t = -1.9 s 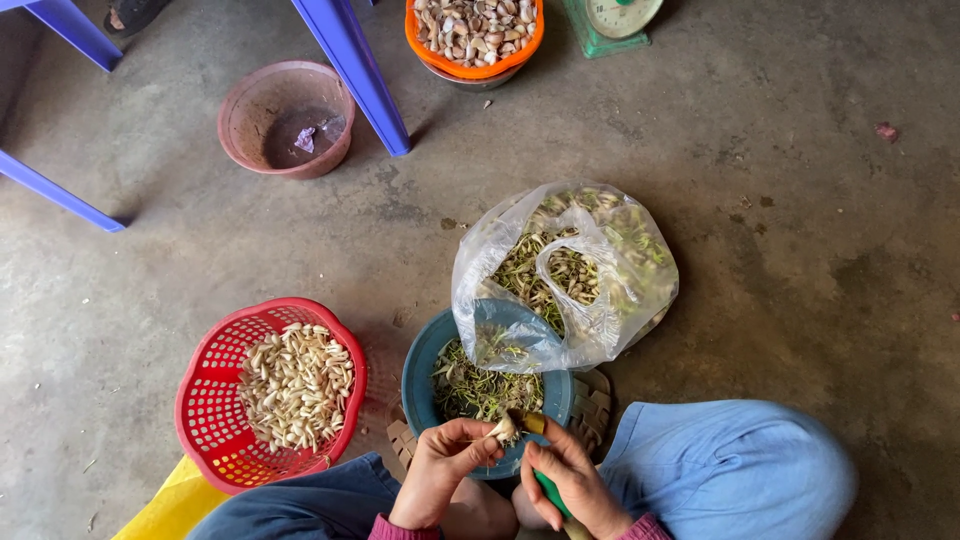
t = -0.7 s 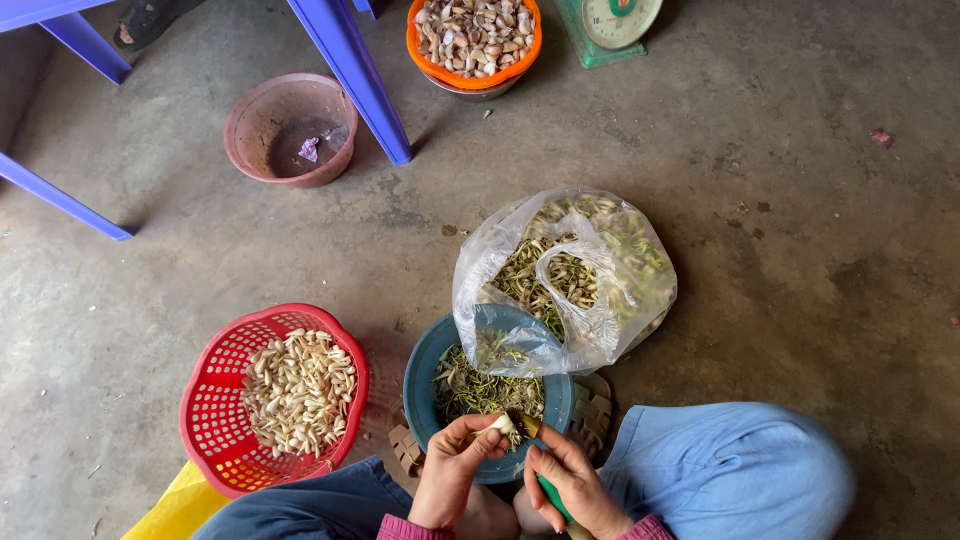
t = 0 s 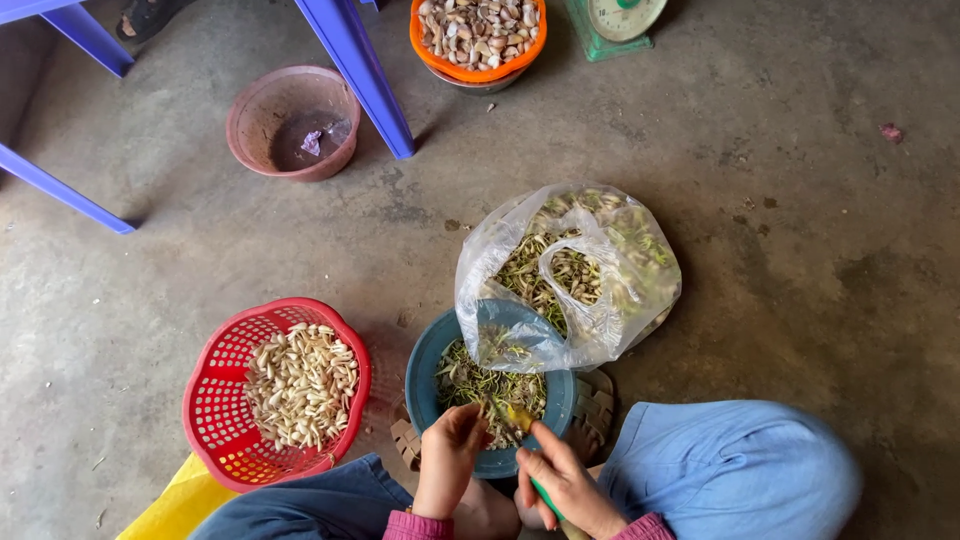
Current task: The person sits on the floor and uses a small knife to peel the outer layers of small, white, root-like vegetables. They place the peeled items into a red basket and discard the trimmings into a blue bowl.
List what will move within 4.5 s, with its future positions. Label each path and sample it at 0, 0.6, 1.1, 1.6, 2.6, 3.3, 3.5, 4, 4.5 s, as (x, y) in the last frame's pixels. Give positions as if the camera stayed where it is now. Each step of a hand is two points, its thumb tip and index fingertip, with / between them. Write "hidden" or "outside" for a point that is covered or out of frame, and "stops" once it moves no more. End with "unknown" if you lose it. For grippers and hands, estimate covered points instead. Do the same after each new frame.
small knife with green handle: (538, 486) (545, 472) (563, 463) (552, 467) (551, 480) (552, 482) (552, 483) (546, 484) (557, 476)
small white bulb: hidden hidden hidden (486, 399) (509, 414) (511, 413) (513, 416) (509, 420) (519, 416)
left hand: (484, 425)/(484, 411) (413, 423)/(422, 416) (489, 420)/(487, 407) (482, 397)/(484, 395) (503, 422)/(504, 417) (505, 425)/(503, 424) (507, 427)/(505, 426) (506, 428)/(508, 420) (508, 429)/(509, 416)
right hand: (522, 454)/(507, 419) (531, 436)/(525, 404) (555, 428)/(537, 412) (542, 432)/(523, 408) (540, 445)/(518, 412) (541, 446)/(518, 413) (540, 446)/(521, 412) (534, 451)/(525, 403) (548, 440)/(521, 410)

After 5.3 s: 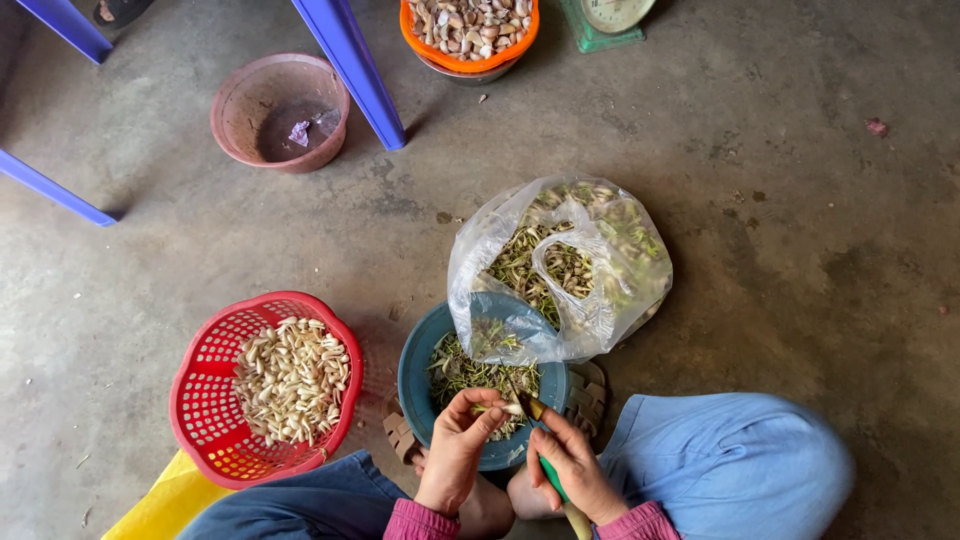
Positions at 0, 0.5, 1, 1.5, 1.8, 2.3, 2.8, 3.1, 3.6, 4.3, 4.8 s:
small white bulb: (511, 408) (505, 411) (506, 416) (507, 413) (505, 415) (498, 407) (500, 406) (502, 405) (501, 405) (489, 421) hidden
left hand: (499, 414)/(497, 396) (489, 407)/(491, 387) (494, 418)/(500, 395) (498, 422)/(501, 393) (493, 420)/(503, 399) (486, 408)/(492, 395) (489, 411)/(489, 396) (492, 411)/(490, 398) (491, 414)/(491, 400) (491, 428)/(491, 425) (367, 407)/(374, 394)
right hand: (538, 433)/(519, 410) (529, 439)/(511, 404) (532, 442)/(509, 412) (536, 440)/(512, 410) (534, 441)/(511, 417) (540, 435)/(522, 404) (537, 441)/(515, 405) (538, 437)/(515, 417) (536, 440)/(515, 405) (522, 452)/(506, 414) (536, 427)/(541, 391)

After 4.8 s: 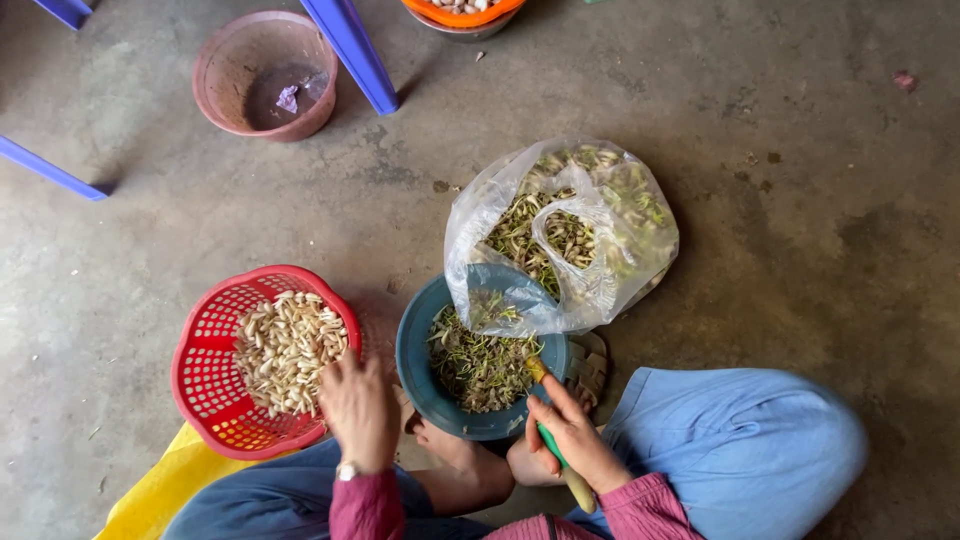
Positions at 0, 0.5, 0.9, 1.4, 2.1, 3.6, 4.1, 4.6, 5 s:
small knife with green handle: (547, 438) (550, 437) (536, 453) (533, 450) (534, 449) (540, 446) (537, 440) (553, 431) (544, 439)
left hand: (366, 386)/(373, 374) (488, 376)/(486, 366) (490, 393)/(493, 382) (492, 399)/(491, 386) (492, 400)/(490, 389) (487, 394)/(485, 387) (484, 435)/(498, 408) (477, 375)/(482, 363) (493, 367)/(496, 358)
right hand: (535, 406)/(541, 369) (536, 405)/(525, 372) (526, 423)/(507, 386) (523, 430)/(509, 388) (524, 429)/(511, 388) (528, 418)/(519, 373) (525, 408)/(514, 380) (545, 401)/(529, 389) (533, 407)/(523, 381)

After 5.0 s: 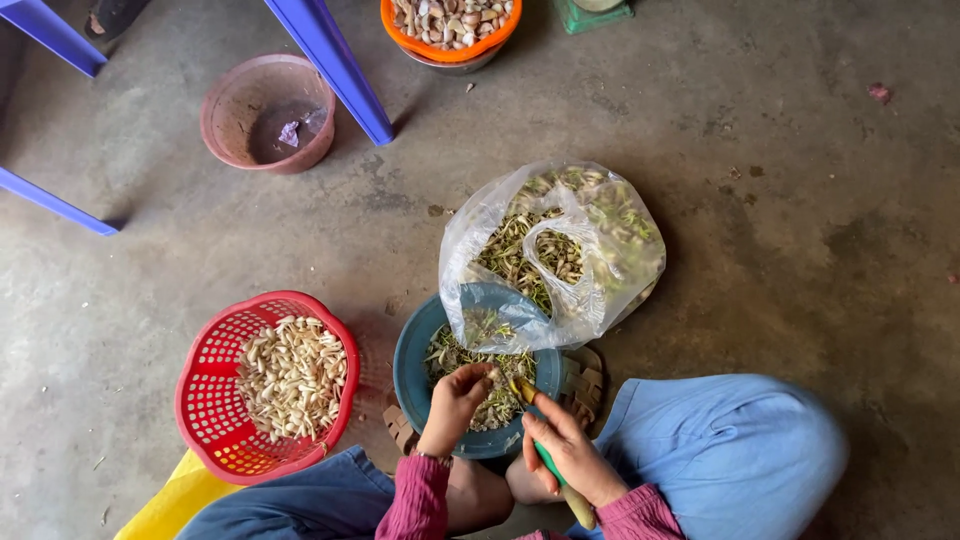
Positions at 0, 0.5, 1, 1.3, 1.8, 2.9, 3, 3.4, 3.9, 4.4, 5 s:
small knife with green handle: (542, 451) (535, 457) (530, 462) (535, 458) (533, 462) (541, 463) (542, 463) (535, 465) (534, 462) (522, 476) (535, 469)
small white bulb: (492, 374) (493, 403) (482, 396) (493, 407) (490, 415) (499, 405) (500, 408) (487, 411) (475, 410) (461, 409) (490, 405)
left hand: (491, 381)/(494, 372) (488, 411)/(487, 394) (478, 403)/(476, 388) (500, 419)/(496, 411) (497, 422)/(496, 399) (491, 417)/(488, 406) (491, 417)/(491, 404) (491, 415)/(493, 409) (459, 443)/(462, 432) (444, 400)/(455, 362) (479, 417)/(479, 407)
right hand: (530, 420)/(521, 395) (522, 426)/(500, 401) (517, 435)/(501, 402) (521, 427)/(503, 408) (517, 432)/(503, 400) (527, 429)/(506, 399) (529, 428)/(507, 402) (521, 436)/(507, 403) (524, 433)/(512, 411) (507, 444)/(477, 415) (523, 435)/(497, 404)

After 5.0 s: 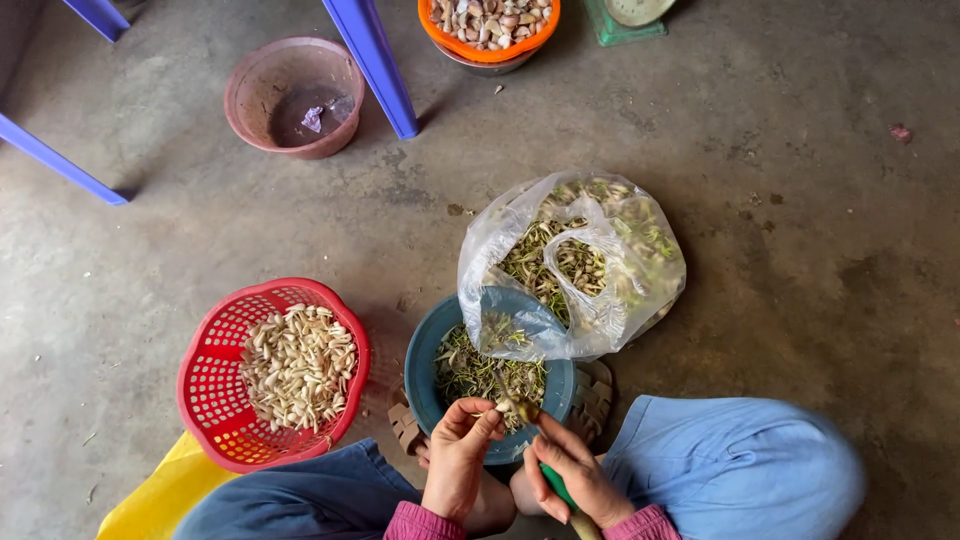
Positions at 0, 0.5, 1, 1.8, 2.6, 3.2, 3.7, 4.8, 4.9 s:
small knife with green handle: (549, 474) (548, 472) (552, 463) (533, 480) (607, 451) (570, 472) (564, 476) (547, 476) (542, 477)
left hand: (493, 417)/(493, 408) (498, 422)/(495, 412) (505, 428)/(503, 417) (491, 441)/(495, 426) (534, 381)/(534, 376) (502, 409)/(510, 403) (505, 416)/(509, 409) (511, 420)/(508, 415) (503, 425)/(501, 424)
right hand: (540, 438)/(513, 406) (539, 436)/(510, 411) (544, 429)/(527, 393) (517, 453)/(505, 418) (597, 414)/(574, 387) (560, 437)/(530, 411) (554, 440)/(530, 403) (537, 448)/(523, 412) (532, 456)/(521, 415)

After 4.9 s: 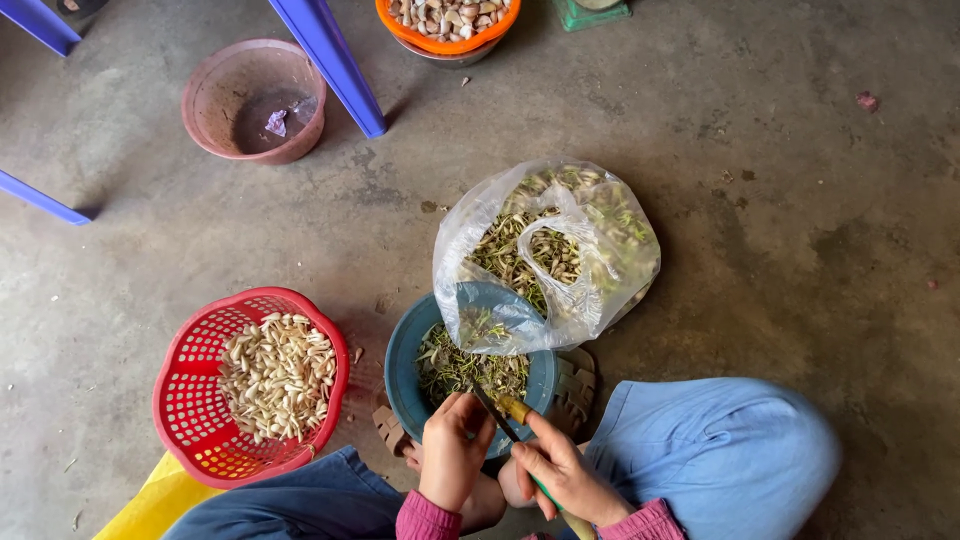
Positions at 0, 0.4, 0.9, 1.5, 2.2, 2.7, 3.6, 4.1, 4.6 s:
small knife with green handle: (531, 469) (545, 461) (550, 457) (547, 467) (546, 467) (534, 472) (547, 455) (536, 468) (535, 477)
left hand: (490, 420)/(486, 419) (366, 394)/(366, 375) (471, 395)/(467, 396) (474, 401)/(482, 395) (484, 410)/(490, 403) (492, 413)/(489, 407) (461, 399)/(461, 401) (478, 414)/(478, 402) (483, 417)/(485, 398)
right hand: (519, 449)/(507, 409) (532, 429)/(524, 385) (537, 426)/(524, 401) (535, 432)/(506, 397) (535, 433)/(510, 402) (522, 442)/(508, 400) (534, 421)/(524, 397) (523, 437)/(500, 405) (524, 442)/(505, 400)

